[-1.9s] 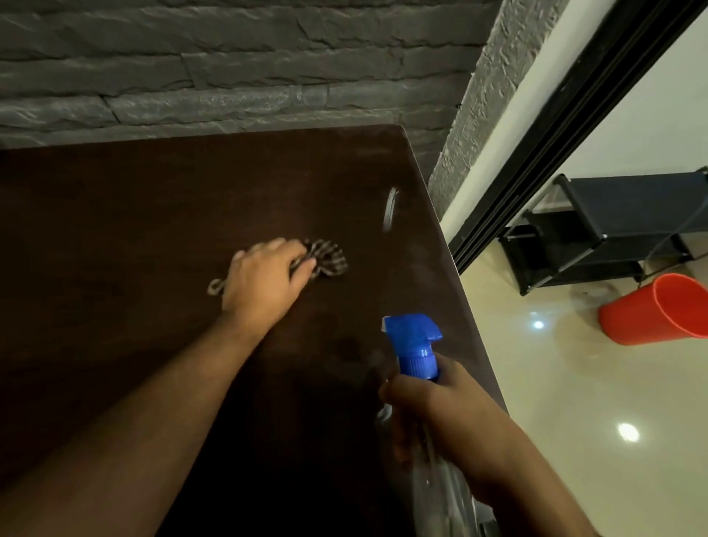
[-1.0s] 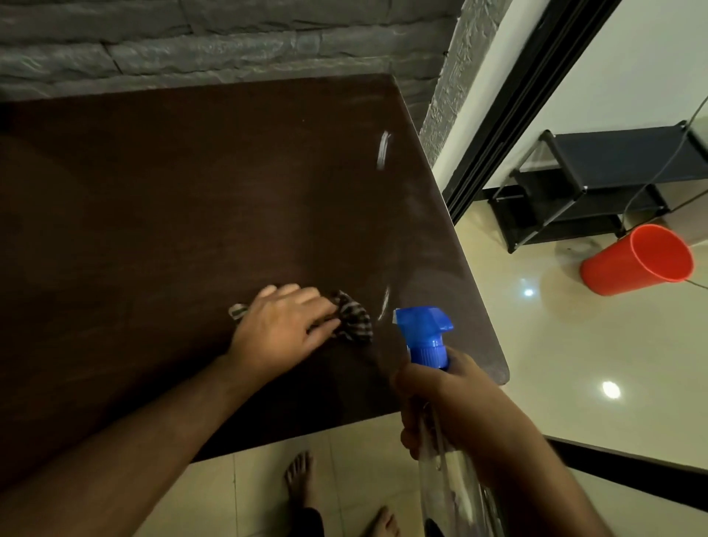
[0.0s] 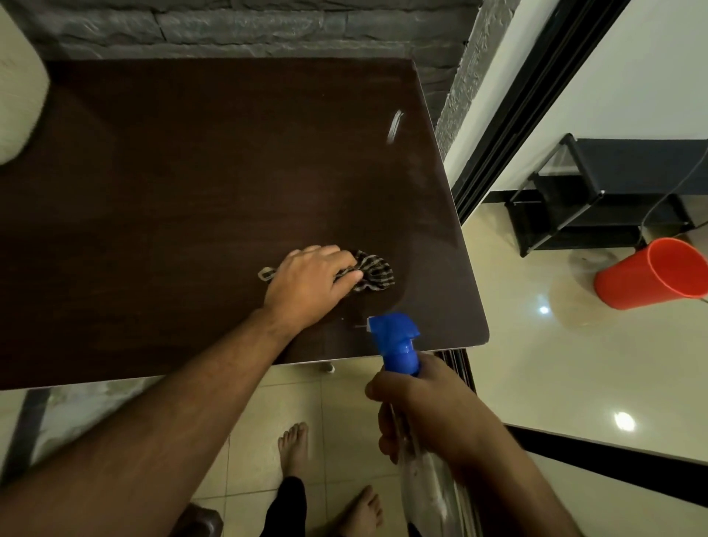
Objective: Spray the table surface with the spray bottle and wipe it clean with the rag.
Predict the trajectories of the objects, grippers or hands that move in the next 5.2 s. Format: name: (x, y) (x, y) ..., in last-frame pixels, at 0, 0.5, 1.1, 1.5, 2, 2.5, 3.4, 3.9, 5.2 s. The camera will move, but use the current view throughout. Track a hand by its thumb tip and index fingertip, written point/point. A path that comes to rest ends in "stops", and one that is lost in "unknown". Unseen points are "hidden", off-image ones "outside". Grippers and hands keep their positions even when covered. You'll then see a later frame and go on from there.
checkered rag: (358, 272) (311, 278) (343, 314) (369, 219) (360, 152) (345, 68) (355, 51) (381, 52) (397, 64)
clear spray bottle with blue trigger: (418, 452) (449, 460) (472, 448) (466, 392) (437, 265) (381, 120) (430, 82) (454, 84) (461, 114)
left hand: (359, 269)/(351, 264) (313, 277)/(302, 274) (345, 317)/(337, 315) (369, 217)/(358, 214) (358, 144)/(350, 145) (342, 60)/(334, 67) (350, 46)/(345, 55) (376, 45)/(370, 57) (400, 55)/(392, 62)
right hand: (366, 389)/(375, 373) (396, 390)/(403, 378) (420, 383)/(425, 372) (419, 337)/(425, 326) (396, 224)/(405, 219) (355, 96)/(360, 108) (402, 31)/(403, 49) (430, 38)/(429, 49) (434, 82)/(429, 101)

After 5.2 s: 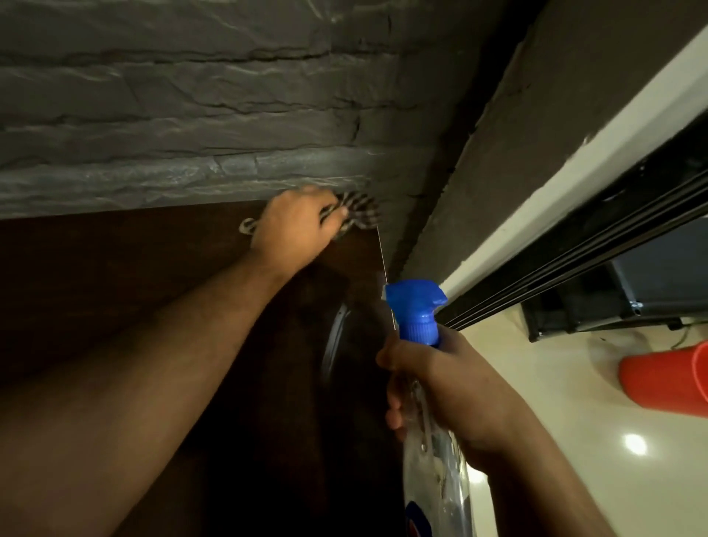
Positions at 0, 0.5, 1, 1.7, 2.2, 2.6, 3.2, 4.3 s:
checkered rag: (344, 211) (351, 324) (324, 302) (365, 268) (373, 414) (401, 345) (365, 404) outside
clear spray bottle with blue trigger: (430, 437) (414, 495) outside outside outside outside outside outside
left hand: (347, 204)/(338, 205) (347, 323)/(341, 319) (326, 295)/(318, 290) (362, 262)/(351, 262) (362, 398)/(350, 393) (398, 348)/(388, 339) (372, 412)/(358, 399) outside
right hand: (378, 364)/(378, 354) (360, 420)/(365, 406) outside/(344, 497) outside outside outside outside outside

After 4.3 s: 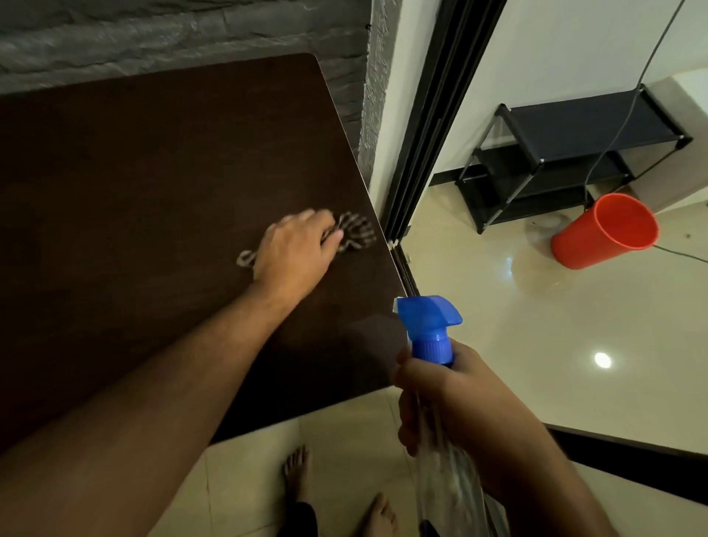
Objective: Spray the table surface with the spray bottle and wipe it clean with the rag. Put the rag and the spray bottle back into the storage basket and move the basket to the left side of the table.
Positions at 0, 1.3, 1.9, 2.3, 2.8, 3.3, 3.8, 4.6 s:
checkered rag: (342, 233) (403, 402) (283, 500) outside outside outside hidden outside
clear spray bottle with blue trigger: (444, 441) outside outside outside outside outside outside outside
left hand: (335, 232)/(324, 235) (403, 405)/(396, 395) (277, 470)/(269, 476) outside outside unknown
right hand: (389, 378)/(398, 368) (432, 482)/(433, 464) (305, 527)/(316, 502) outside unknown

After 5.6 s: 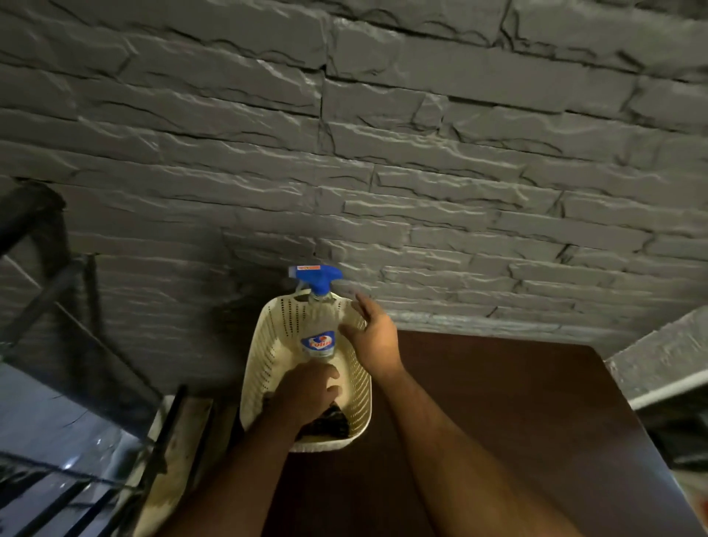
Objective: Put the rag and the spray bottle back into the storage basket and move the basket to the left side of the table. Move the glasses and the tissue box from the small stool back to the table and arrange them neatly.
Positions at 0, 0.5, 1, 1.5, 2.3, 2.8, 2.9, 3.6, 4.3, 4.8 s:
checkered rag: (325, 423) (296, 413) stops
clear drinking glass: hidden hidden outside outside outside hidden hidden outside outside (473, 410)
frosted clear drinking glass: hidden hidden outside outside outside outside outside outside outside (558, 431)
left hand: (342, 384)/(339, 368) (370, 465)/(364, 450) outside unknown
right hand: (343, 330)/(354, 296) (422, 470)/(419, 435) outside unknown

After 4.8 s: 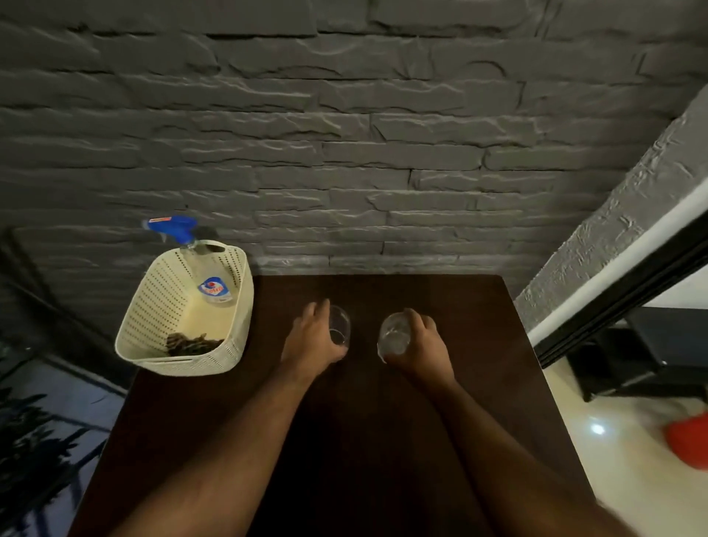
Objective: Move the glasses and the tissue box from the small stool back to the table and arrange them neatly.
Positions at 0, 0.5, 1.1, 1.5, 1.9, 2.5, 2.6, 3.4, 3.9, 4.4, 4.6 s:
clear drinking glass: (335, 329) (359, 292) (366, 278) (367, 278) (372, 274) (370, 272) (366, 277) stops
frosted clear drinking glass: (395, 337) (410, 297) (410, 281) stops
left hand: (348, 349)/(324, 296) (371, 302)/(352, 262) (378, 285)/(356, 252) (379, 284)/(354, 251) (385, 280)/(359, 249) (390, 283)/(360, 247) (392, 282)/(359, 248) (362, 332)/(331, 296) (254, 506)/(197, 480) outside outside
right hand: (378, 357)/(402, 310) (397, 307)/(419, 273) (403, 289)/(420, 256) (401, 287)/(421, 256) (399, 286)/(419, 255) (401, 291)/(425, 250) (403, 293)/(431, 251) (387, 331)/(399, 296) (275, 489)/(271, 441) outside outside

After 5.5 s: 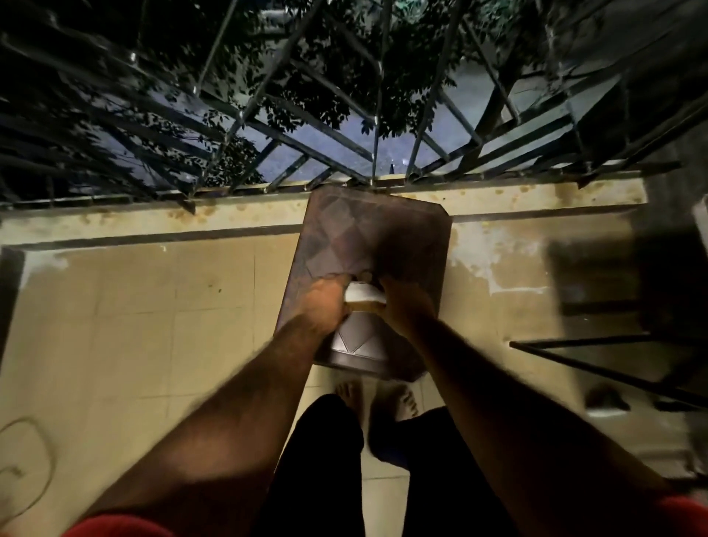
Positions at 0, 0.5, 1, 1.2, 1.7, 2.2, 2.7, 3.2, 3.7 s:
brown tissue holder with white tissues: (364, 298) (468, 273) outside outside outside outside outside outside outside
left hand: (351, 308)/(351, 280) (453, 290)/(463, 249) outside outside outside outside outside outside outside
right hand: (376, 306)/(381, 278) (489, 295)/(501, 272) outside outside outside outside outside outside outside

